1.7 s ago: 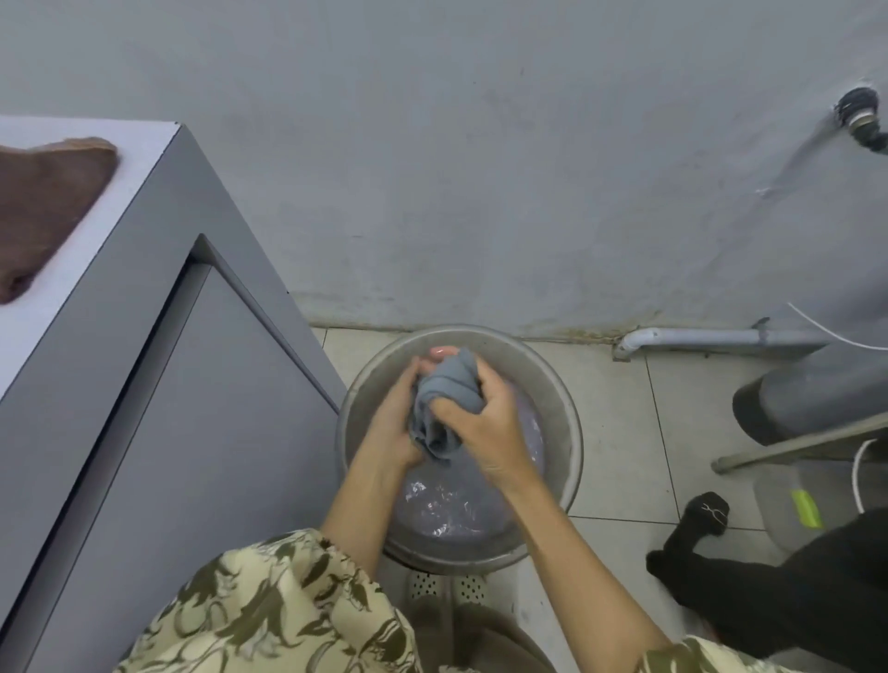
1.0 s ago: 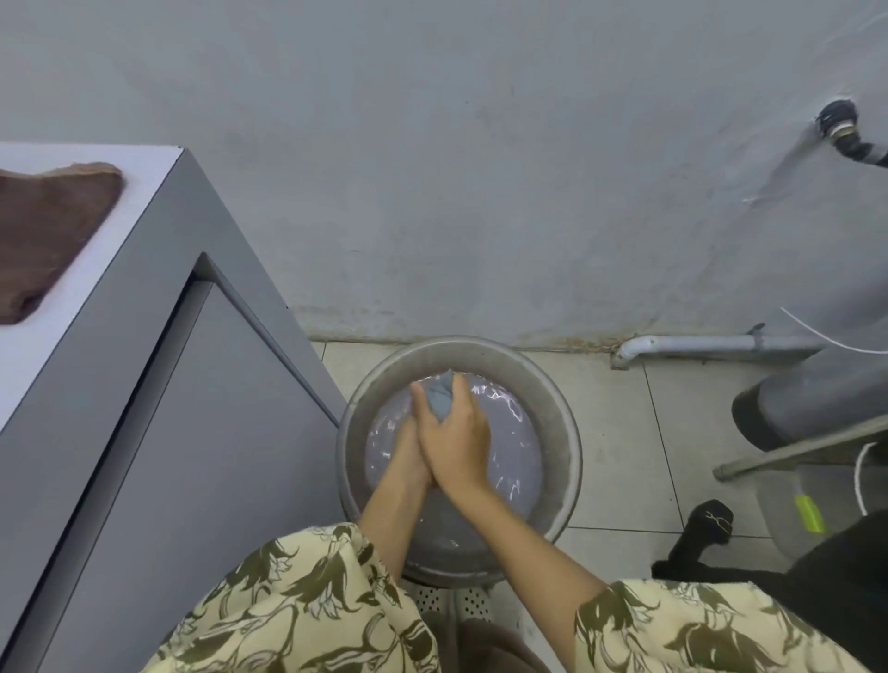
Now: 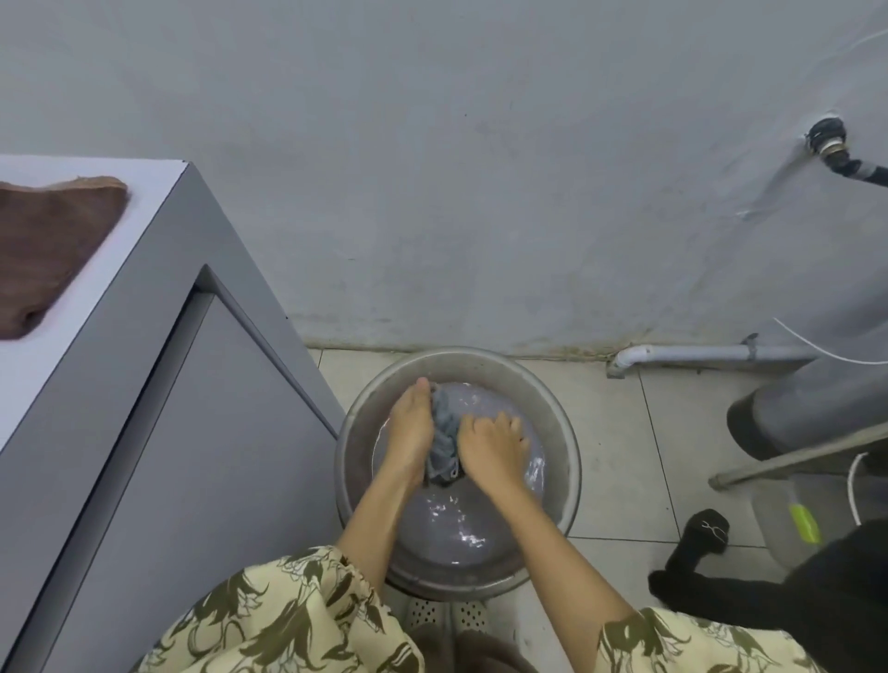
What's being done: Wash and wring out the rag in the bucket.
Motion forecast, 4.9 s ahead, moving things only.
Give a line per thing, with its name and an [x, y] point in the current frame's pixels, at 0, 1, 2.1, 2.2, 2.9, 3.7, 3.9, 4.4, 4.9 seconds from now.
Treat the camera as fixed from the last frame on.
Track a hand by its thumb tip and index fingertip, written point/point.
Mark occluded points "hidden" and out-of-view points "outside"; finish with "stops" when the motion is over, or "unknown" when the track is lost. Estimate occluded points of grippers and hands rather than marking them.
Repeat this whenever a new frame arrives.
gray rag: [443, 436] [465, 399] [476, 395] [450, 393] [458, 415] [438, 406] [453, 384] [455, 432] [449, 409]
left hand: [424, 383]/[442, 397] [427, 379]/[445, 377] [454, 361]/[469, 392] [432, 362]/[458, 383] [434, 404]/[425, 405] [441, 344]/[451, 349] [437, 307]/[442, 311] [435, 458]/[440, 420] [483, 444]/[465, 392]
right hand: [472, 417]/[468, 436] [473, 338]/[489, 358] [504, 330]/[495, 330] [464, 353]/[458, 362] [501, 384]/[515, 378] [457, 386]/[496, 413] [485, 346]/[517, 375] [463, 474]/[466, 440] [424, 360]/[445, 387]

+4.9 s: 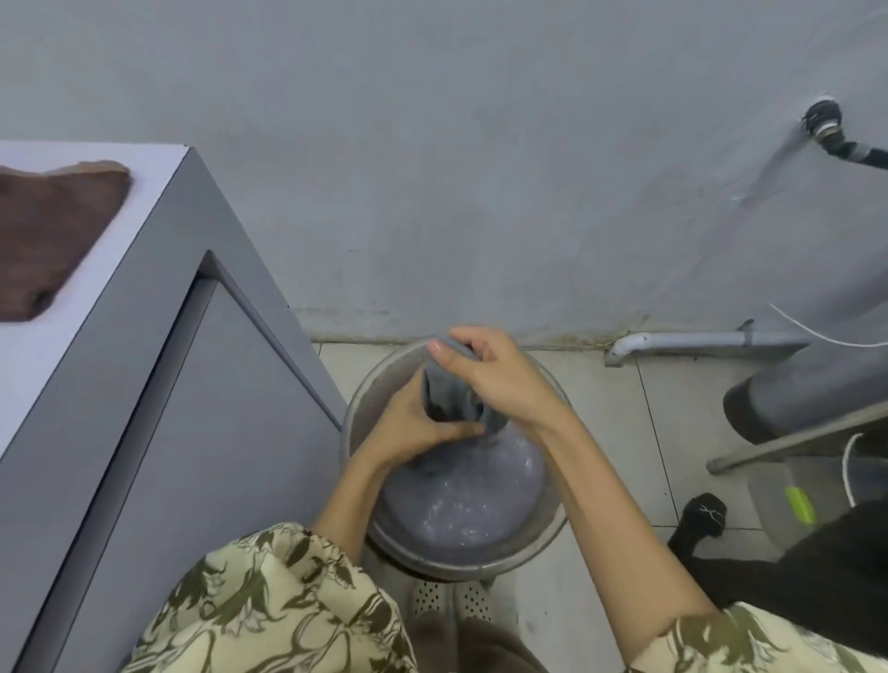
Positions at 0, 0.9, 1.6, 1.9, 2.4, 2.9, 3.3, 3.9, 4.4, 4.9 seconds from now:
gray rag: [452, 393] [468, 409] [464, 408] [461, 438] [467, 404] [475, 382] [466, 389] [455, 369] [444, 350] [467, 395]
left hand: [486, 426]/[467, 378] [454, 371]/[436, 368] [474, 332]/[474, 367] [494, 351]/[476, 386] [466, 344]/[469, 370] [447, 301]/[502, 334] [502, 267]/[476, 331] [453, 337]/[466, 388] [431, 258]/[501, 277] [500, 308]/[474, 354]
right hand: [427, 343]/[449, 369] [478, 357]/[427, 389] unknown

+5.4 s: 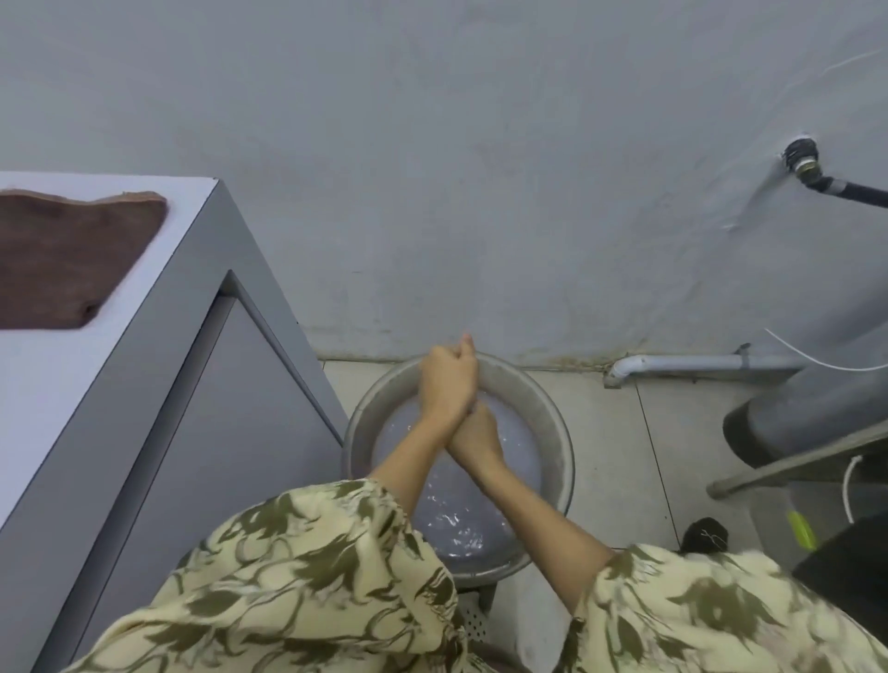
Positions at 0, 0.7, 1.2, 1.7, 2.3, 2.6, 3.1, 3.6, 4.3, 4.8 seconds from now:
gray rag: [470, 409] [456, 392] [476, 410] [483, 318] [508, 252] [469, 262] [541, 232] [491, 254] [486, 271] [476, 262]
left hand: [470, 336]/[473, 378] [506, 279]/[466, 335] [475, 337]/[474, 378] [490, 324]/[477, 312] [387, 90]/[390, 156] [602, 20]/[585, 69] [365, 52]/[374, 18] [416, 181]/[479, 235] [361, 145]/[323, 116] [341, 173]/[360, 163]
right hand: [438, 418]/[433, 431] [418, 408]/[451, 410] [450, 421]/[443, 432] [463, 347]/[492, 321] [583, 252]/[559, 264] [499, 206]/[507, 167] [564, 103]/[522, 98] [628, 125]/[595, 94] [620, 225]/[619, 240] [625, 238]/[633, 215]

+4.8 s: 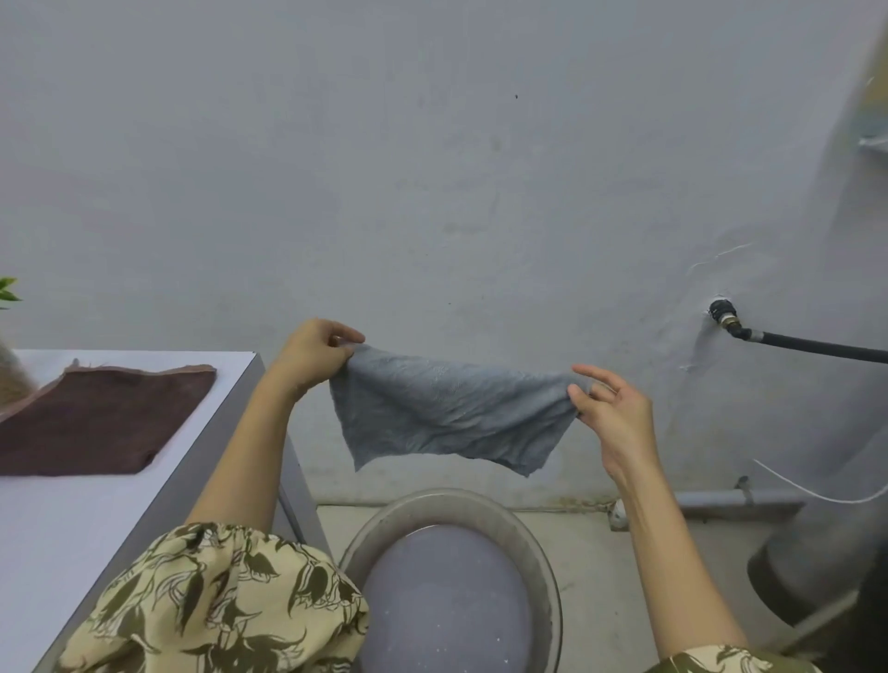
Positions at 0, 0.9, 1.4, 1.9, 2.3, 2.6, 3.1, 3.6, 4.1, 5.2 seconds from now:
gray rag: [452, 409] [447, 411] [459, 421] [467, 438] [454, 424] [474, 423] [470, 393] [477, 453] [423, 434] outside
left hand: [348, 345]/[363, 337] [333, 341]/[346, 333] [371, 335]/[377, 323] [472, 368]/[491, 355] [402, 368]/[430, 357] [395, 380]/[421, 382] [392, 331]/[407, 326] [429, 399]/[472, 419] [393, 389]/[390, 354] outside
right hand: [568, 388]/[572, 371] [550, 399]/[566, 401] [554, 377]/[570, 383] [493, 354]/[480, 349] [505, 382]/[510, 377] [508, 383]/[510, 378] [512, 369]/[542, 324] [489, 389]/[476, 408] [447, 381]/[433, 354] outside

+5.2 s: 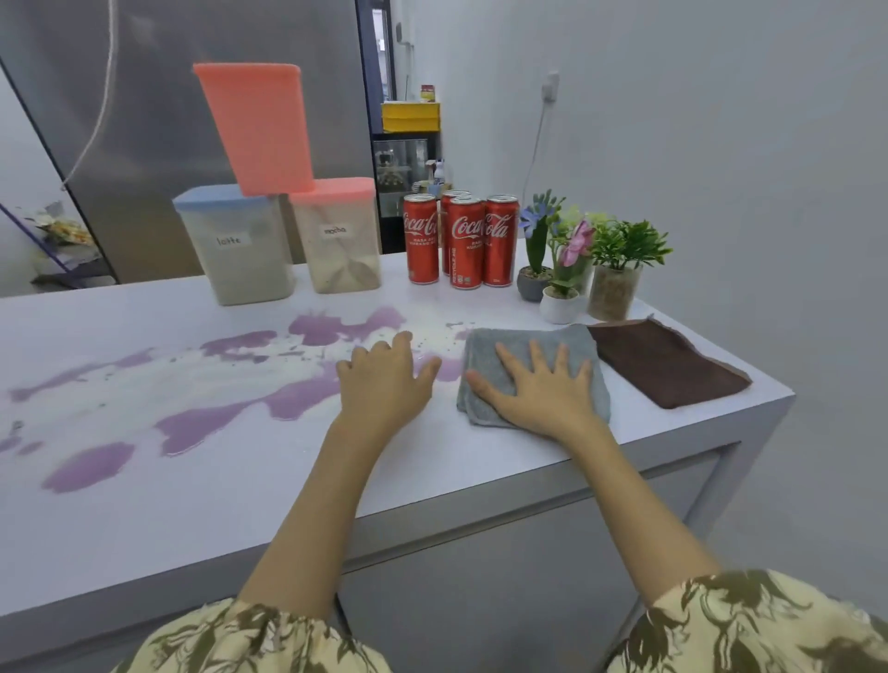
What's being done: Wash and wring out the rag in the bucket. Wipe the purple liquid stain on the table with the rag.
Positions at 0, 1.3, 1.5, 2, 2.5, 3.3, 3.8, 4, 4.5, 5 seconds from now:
gray rag: [533, 375] [431, 338] [355, 347] [487, 326] [382, 332] [285, 365] [430, 387] [332, 399] [424, 291] [378, 326]
left hand: [432, 352]/[404, 329] [304, 299]/[301, 292] [281, 291]/[283, 286] [328, 307]/[326, 302] [297, 290]/[301, 287] [209, 291]/[222, 285] [253, 315]/[264, 311] [239, 314]/[249, 309] [287, 288]/[297, 283] [320, 283]/[324, 274]
right hand: [471, 376]/[499, 341] [397, 330]/[416, 311] [357, 324]/[351, 344] [463, 303]/[476, 301] [379, 310]/[374, 334] [293, 340]/[297, 366] [401, 387]/[434, 359] [300, 406]/[352, 371] [438, 269]/[418, 284] [374, 335]/[384, 314]

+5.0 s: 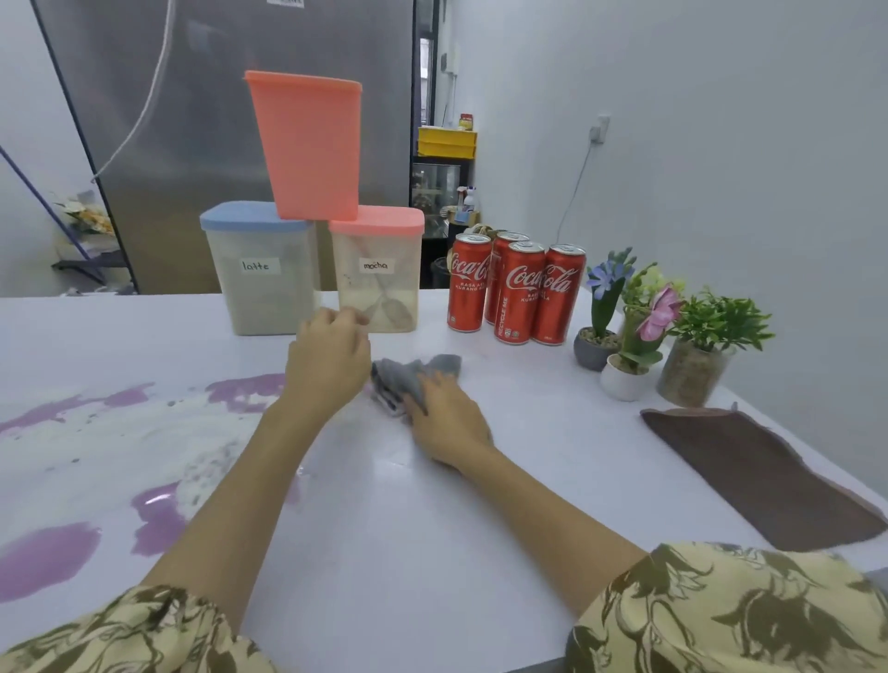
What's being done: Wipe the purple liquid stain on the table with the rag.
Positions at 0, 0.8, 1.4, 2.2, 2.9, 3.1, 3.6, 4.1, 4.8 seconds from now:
gray rag: [413, 384] [483, 370] [528, 367] [453, 344] [468, 352] [388, 394] [559, 465] [270, 450] [417, 386]
left hand: [354, 331]/[358, 319] [364, 350]/[369, 336] [364, 334]/[373, 327] [323, 334]/[334, 323] [313, 334]/[326, 324] [322, 329]/[334, 321] [340, 379]/[364, 372] [184, 379]/[221, 372] [286, 329]/[303, 326]
right hand: [409, 397]/[420, 369] [474, 387]/[492, 367] [528, 342]/[522, 357] [451, 342]/[446, 334] [452, 356]/[456, 336] [394, 380]/[389, 384] [538, 459]/[550, 431] [256, 442]/[269, 411] [385, 388]/[415, 368]

